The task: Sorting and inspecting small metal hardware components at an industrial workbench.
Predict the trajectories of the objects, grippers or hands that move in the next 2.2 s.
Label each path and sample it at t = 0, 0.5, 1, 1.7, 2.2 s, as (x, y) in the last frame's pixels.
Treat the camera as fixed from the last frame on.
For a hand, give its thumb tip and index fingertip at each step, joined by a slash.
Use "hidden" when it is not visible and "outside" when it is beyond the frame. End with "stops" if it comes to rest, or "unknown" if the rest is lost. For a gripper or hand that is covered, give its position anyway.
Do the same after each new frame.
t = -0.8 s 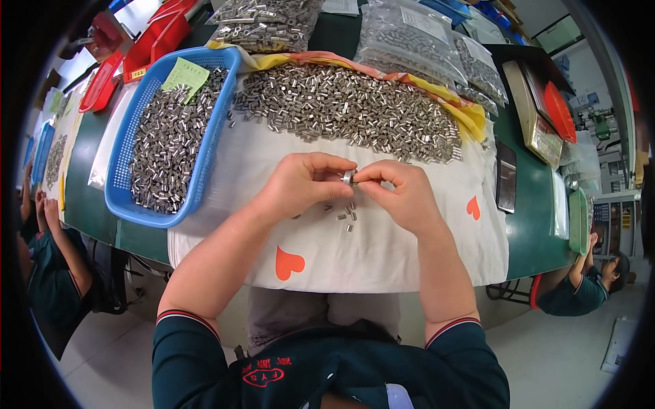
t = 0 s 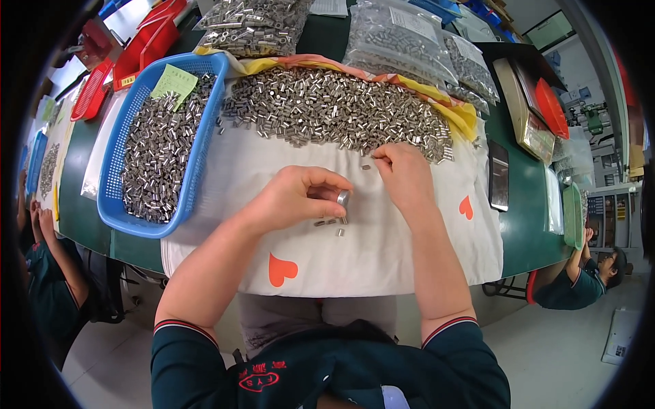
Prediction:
silver ring gauge: (343, 197) (341, 191) (340, 179) (345, 192) (337, 175)
small metal sleeve: hidden (382, 163) (346, 181) hidden hidden
small metal sleeve: (365, 167) (365, 167) (366, 166) (367, 165) (344, 176)
left hand: (338, 213)/(348, 191) (338, 204)/(345, 183) (338, 193)/(342, 171) (342, 206)/(346, 183) (336, 188)/(339, 166)
right hand: (379, 162)/(378, 157) (378, 159)/(377, 156) (354, 187)/(356, 183) (374, 170)/(374, 160) (355, 183)/(352, 175)

